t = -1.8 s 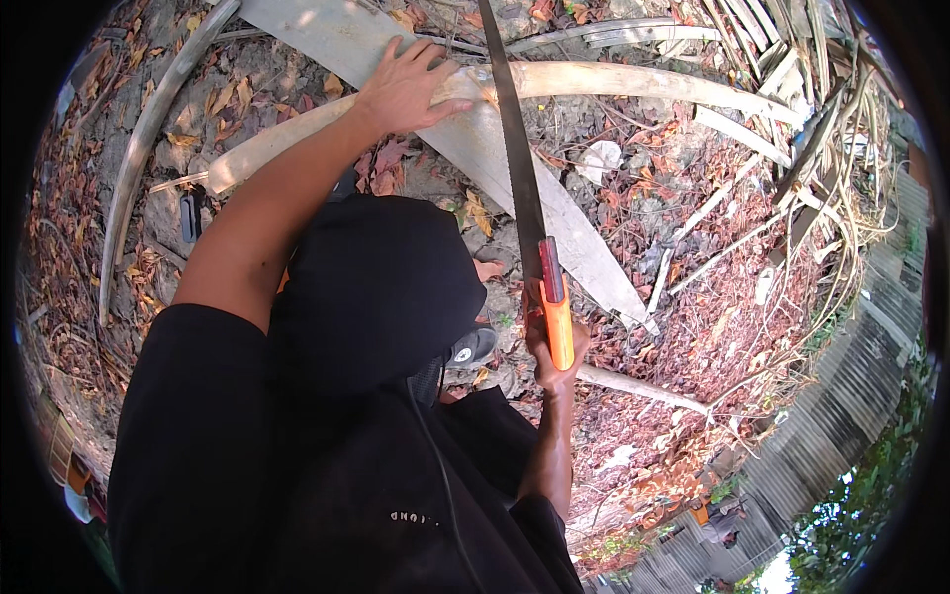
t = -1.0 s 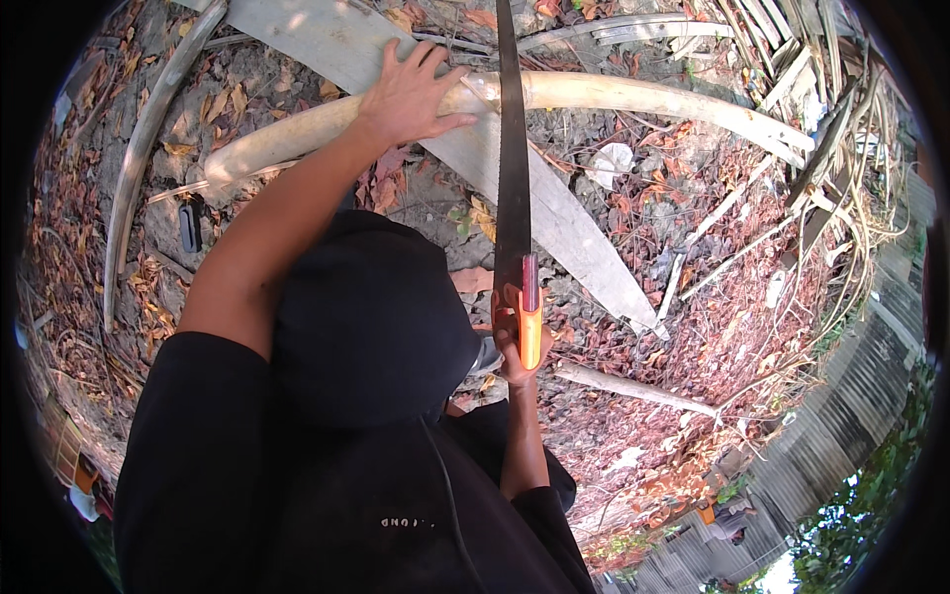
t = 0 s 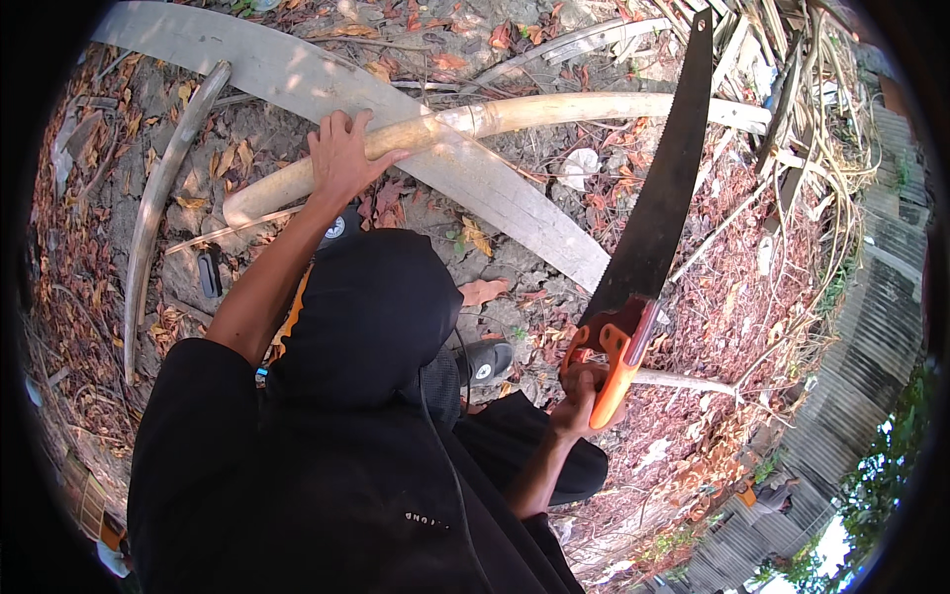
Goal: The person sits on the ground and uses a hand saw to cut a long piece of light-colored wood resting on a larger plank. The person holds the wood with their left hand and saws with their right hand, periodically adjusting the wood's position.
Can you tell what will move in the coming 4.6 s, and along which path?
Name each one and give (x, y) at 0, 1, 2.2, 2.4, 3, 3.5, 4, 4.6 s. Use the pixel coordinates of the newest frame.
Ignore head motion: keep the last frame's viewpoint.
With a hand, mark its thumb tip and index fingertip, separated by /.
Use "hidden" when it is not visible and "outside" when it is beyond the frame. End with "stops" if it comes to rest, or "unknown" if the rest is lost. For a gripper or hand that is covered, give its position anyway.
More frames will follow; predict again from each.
hand saw with orange handle: (653, 238) (593, 233) stops
long light-colored bamboo pole: (572, 107) (546, 85) (556, 266) (545, 262) (557, 256) (552, 240) (555, 338) (662, 223)
short light-colored bamboo piece: hidden hidden hidden hidden hidden hidden (283, 175) (269, 193)
left hand: (400, 157)/(369, 116) (314, 131)/(286, 112) (295, 97)/(278, 100) (304, 136)/(288, 96) (304, 149)/(288, 108) (283, 158)/(278, 131) (287, 169)/(266, 152) (270, 203)/(256, 161)
right hand: (584, 362)/(585, 352) (618, 80)/(596, 84) (645, 314)/(631, 291) (597, 274)/(581, 256) (594, 257)/(583, 244) (597, 245)/(583, 239) (566, 304)/(555, 301) (599, 226)/(616, 228)

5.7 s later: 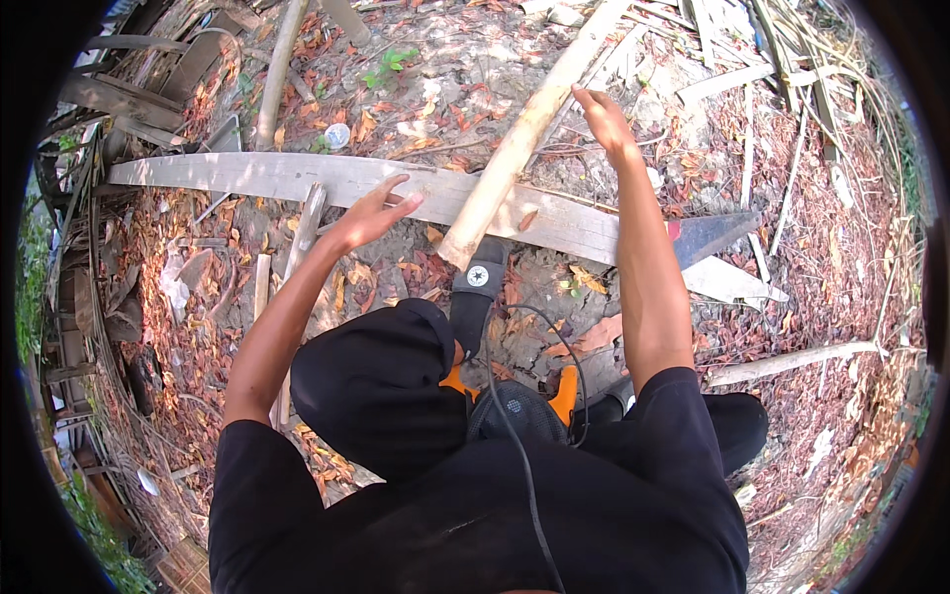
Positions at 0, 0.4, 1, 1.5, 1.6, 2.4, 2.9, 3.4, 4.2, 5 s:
hand saw with orange handle: (695, 236) (695, 239) (706, 247) (707, 238) (681, 237) (609, 248) (607, 239) (604, 246) (603, 245) (643, 257)
long light-colored bamboo pole: (531, 126) (571, 111) (493, 140) (479, 140) (494, 137) (453, 168) (479, 180) (493, 185) (503, 191) (526, 186)
left hand: (417, 208)/(397, 181) (499, 248)/(477, 207) (351, 281)/(341, 248) (395, 240)/(387, 198) (390, 253)/(388, 212) (342, 229)/(345, 195) (405, 224)/(404, 179) (472, 209)/(472, 171) (509, 206)/(493, 177) (538, 211)/(524, 164)
right hand: (583, 92)/(586, 100) (627, 257)/(648, 257) (641, 274)/(661, 265) (666, 306)/(665, 306) (654, 333)/(656, 326) (621, 389)/(630, 385) (624, 374)/(630, 380) (622, 377)/(628, 363) (621, 367)/(626, 351) (647, 383)/(652, 383)

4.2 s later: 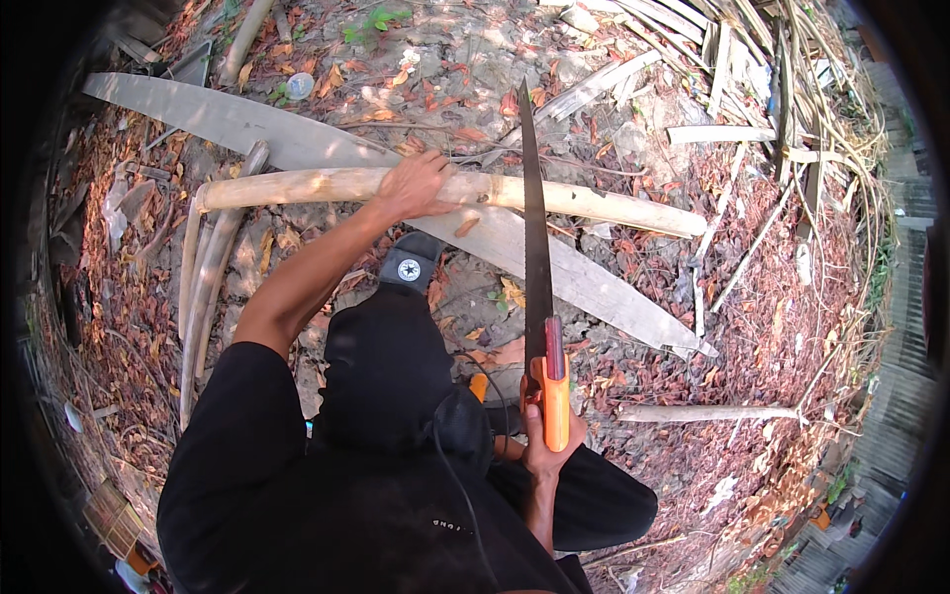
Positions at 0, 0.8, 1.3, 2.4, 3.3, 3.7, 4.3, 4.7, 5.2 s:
hand saw with orange handle: (539, 282) (577, 304) (538, 290) (538, 276) (534, 258) (533, 306) (546, 266) (544, 289) (534, 260)
long light-colored bamboo pole: (453, 187) (479, 186) (487, 195) (465, 195) (471, 194) (472, 189) (479, 197) (477, 195) (467, 194)
left hand: (455, 205)/(446, 170) (484, 215)/(483, 162) (465, 222)/(456, 186) (471, 219)/(465, 180) stops
right hand: (527, 407)/(537, 391) (550, 430)/(555, 429) (533, 406)/(544, 400) (534, 375)/(534, 380) (528, 366)/(531, 368) (511, 436)/(524, 426) (555, 382)/(556, 378) (547, 397)/(545, 397) (530, 375)/(538, 381)

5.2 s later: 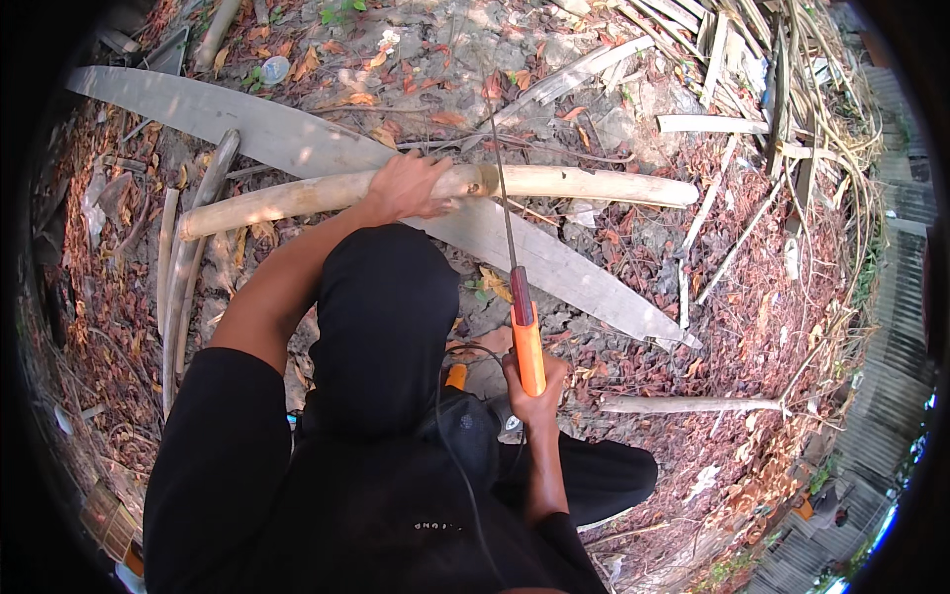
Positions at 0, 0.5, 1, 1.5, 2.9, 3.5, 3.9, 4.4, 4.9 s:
hand saw with orange handle: (514, 252) (520, 283) (522, 280) (511, 231) (531, 313) (510, 276) (499, 279) (516, 263) (526, 304)
right hand: (508, 372)/(516, 378) (519, 403)/(521, 397) (518, 390)/(517, 396) (509, 358)/(514, 365) (527, 429)/(540, 421) (517, 386)/(518, 389) (495, 384)/(500, 386) (519, 386)/(521, 384) (527, 412)/(530, 392)

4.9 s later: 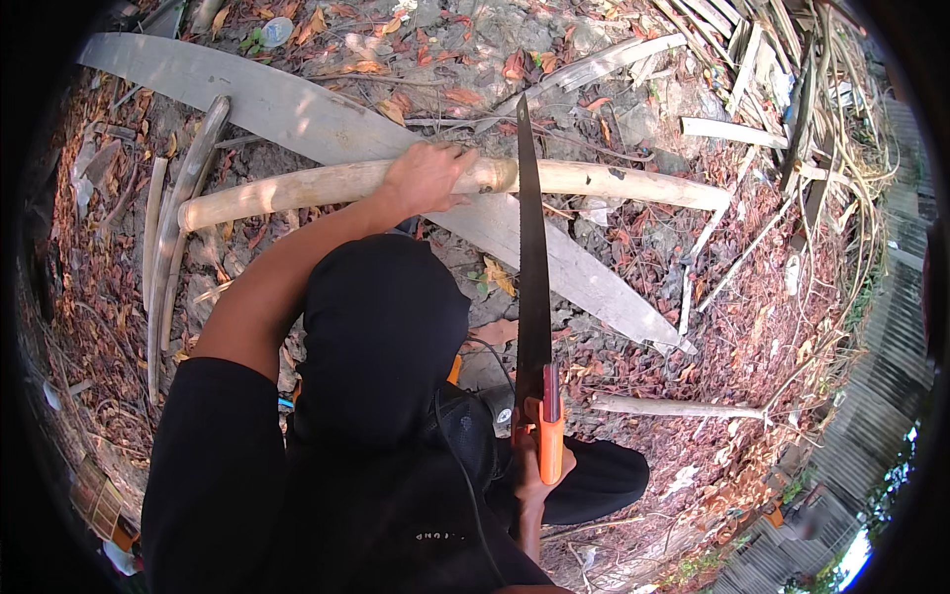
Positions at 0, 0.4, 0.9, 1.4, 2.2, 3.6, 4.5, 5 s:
hand saw with orange handle: (534, 309) (528, 307) (525, 266) (530, 228) (550, 298) (546, 305) (523, 307) (514, 251)
right hand: (526, 422)/(530, 401) (515, 409)/(517, 393) (512, 377)/(516, 374) (521, 357)/(522, 360) (542, 431)/(549, 414) (523, 437)/(540, 433) (514, 446)/(521, 432) (508, 387)/(506, 381)

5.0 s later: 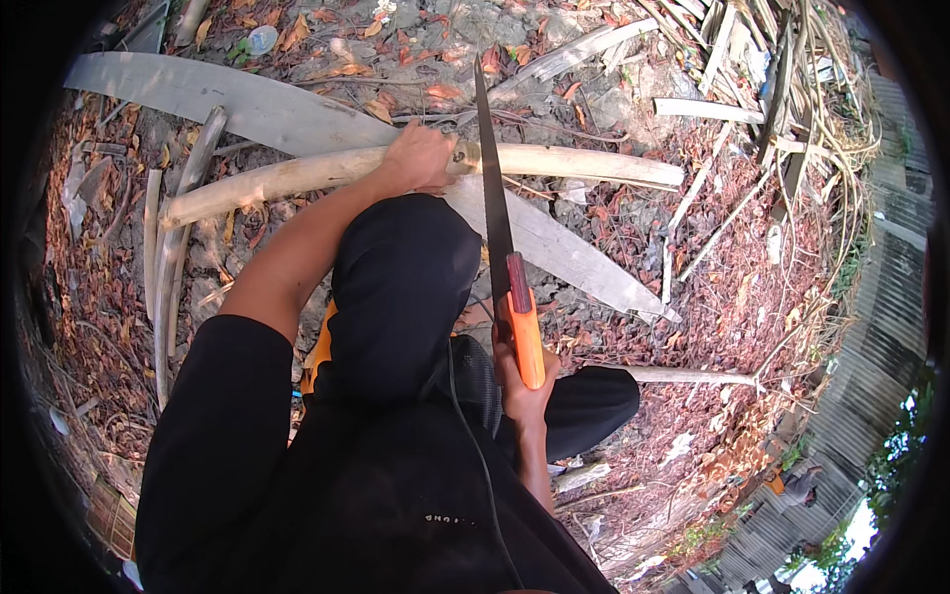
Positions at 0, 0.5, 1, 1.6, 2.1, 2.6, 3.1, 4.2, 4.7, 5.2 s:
hand saw with orange handle: (497, 230) (503, 213) (512, 266) (504, 198) (502, 235) (507, 271) (502, 206) (510, 256) (504, 213) (497, 218)
right hand: (501, 352)/(500, 347) (512, 336)/(514, 336) (525, 388)/(525, 387) (513, 327)/(514, 336) (508, 359)/(512, 352) (506, 385)/(507, 382) (503, 320)/(501, 328) (518, 381)/(513, 372) (500, 324)/(503, 318) (491, 324)/(503, 323)

